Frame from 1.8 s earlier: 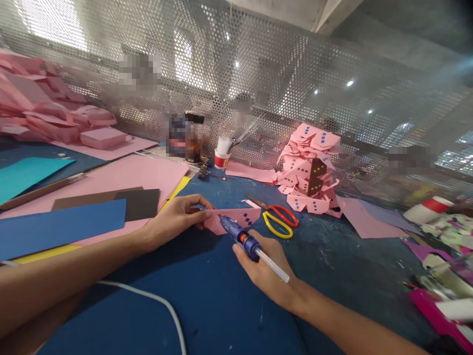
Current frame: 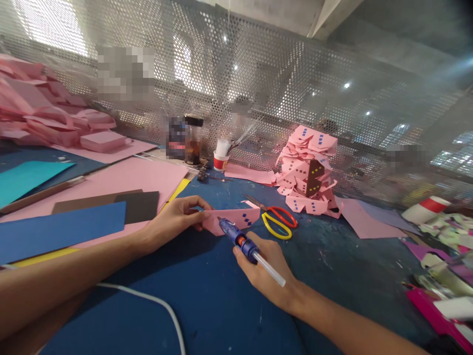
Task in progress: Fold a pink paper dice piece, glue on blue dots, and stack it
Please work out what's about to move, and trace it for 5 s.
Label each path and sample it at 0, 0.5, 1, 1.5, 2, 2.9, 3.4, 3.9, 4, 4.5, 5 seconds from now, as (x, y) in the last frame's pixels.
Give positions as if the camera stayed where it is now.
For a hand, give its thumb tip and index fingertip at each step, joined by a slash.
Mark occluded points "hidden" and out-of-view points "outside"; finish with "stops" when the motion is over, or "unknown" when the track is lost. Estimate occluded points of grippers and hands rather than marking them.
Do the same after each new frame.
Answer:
pink paper piece with blue dots: (233, 217) (232, 215) (231, 211) (214, 191) (198, 179) (198, 182) (199, 182) (200, 183) (200, 183) (208, 189) (219, 199)
blue hot glue gun: (242, 242) (245, 239) (250, 237) (263, 224) (257, 214) (239, 216) (238, 216) (240, 213) (242, 213) (244, 217) (236, 222)
left hand: (215, 214)/(211, 215) (215, 212)/(211, 213) (213, 209)/(209, 211) (199, 192)/(195, 195) (182, 180)/(178, 184) (181, 183)/(178, 185) (180, 183)/(177, 186) (182, 184)/(179, 186) (183, 184)/(179, 186) (190, 187)/(188, 191) (200, 196)/(198, 201)
right hand: (241, 253)/(248, 258) (240, 247)/(246, 256) (241, 245)/(246, 258) (248, 233)/(248, 246) (246, 224)/(247, 236) (234, 226)/(242, 238) (234, 224)/(240, 236) (234, 223)/(240, 235) (234, 222)/(241, 236) (234, 224)/(239, 237) (228, 229)/(238, 237)

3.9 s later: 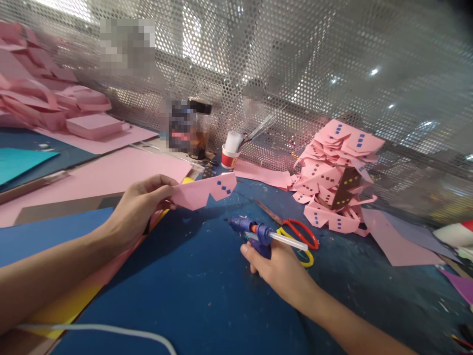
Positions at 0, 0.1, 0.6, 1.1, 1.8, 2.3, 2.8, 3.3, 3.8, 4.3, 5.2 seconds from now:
pink paper piece with blue dots: (205, 189) (205, 190) (215, 200) (228, 215) stops
blue hot glue gun: (253, 232) (256, 233) (260, 243) (250, 251) (244, 252) (244, 252) (244, 253) (245, 251) (245, 251) (241, 254) (246, 249)
left hand: (182, 191)/(179, 193) (183, 191)/(179, 193) (193, 197)/(190, 202) (204, 212)/(202, 215) (208, 215)/(204, 217) stops
right hand: (246, 245)/(252, 261) (246, 245)/(253, 262) (247, 254)/(253, 269) (240, 261)/(252, 274) (237, 264)/(249, 274) (237, 264)/(248, 274) (237, 264)/(248, 273) (238, 262)/(249, 272) (237, 263)/(248, 273) (235, 265)/(248, 275) (238, 259)/(246, 269)

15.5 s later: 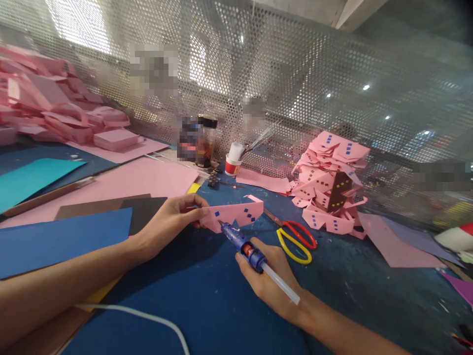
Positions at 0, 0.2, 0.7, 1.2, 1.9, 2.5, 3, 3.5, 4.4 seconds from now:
pink paper piece with blue dots: (232, 213) (232, 213) (232, 212) (230, 208) (214, 191) (215, 191) (215, 193) stops
blue hot glue gun: (245, 248) (245, 248) (251, 244) (255, 242) (269, 225) (262, 228) (259, 227) (258, 226) (261, 235)
left hand: (213, 210)/(209, 214) (213, 210)/(209, 215) (213, 210)/(209, 214) (210, 207)/(207, 210) (198, 192)/(192, 195) (198, 192)/(194, 196) stops
right hand: (243, 258)/(253, 267) (244, 261)/(253, 267) (243, 252)/(253, 265) (243, 251)/(250, 265) (255, 234)/(255, 243) (255, 237)/(262, 252) (253, 234)/(260, 249) (251, 233)/(257, 247) (251, 243)/(257, 256)

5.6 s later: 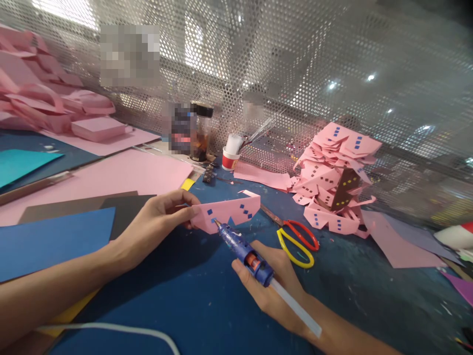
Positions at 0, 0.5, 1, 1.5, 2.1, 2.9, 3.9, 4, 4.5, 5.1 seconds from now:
blue hot glue gun: (246, 254) (246, 253) (246, 254) (245, 255) (246, 254) (255, 245) (246, 253) stops
right hand: (239, 266)/(252, 274) (238, 264)/(251, 274) (239, 265)/(252, 274) (237, 267)/(251, 274) (238, 264)/(250, 272) (244, 253)/(252, 266) (238, 261)/(254, 272) stops

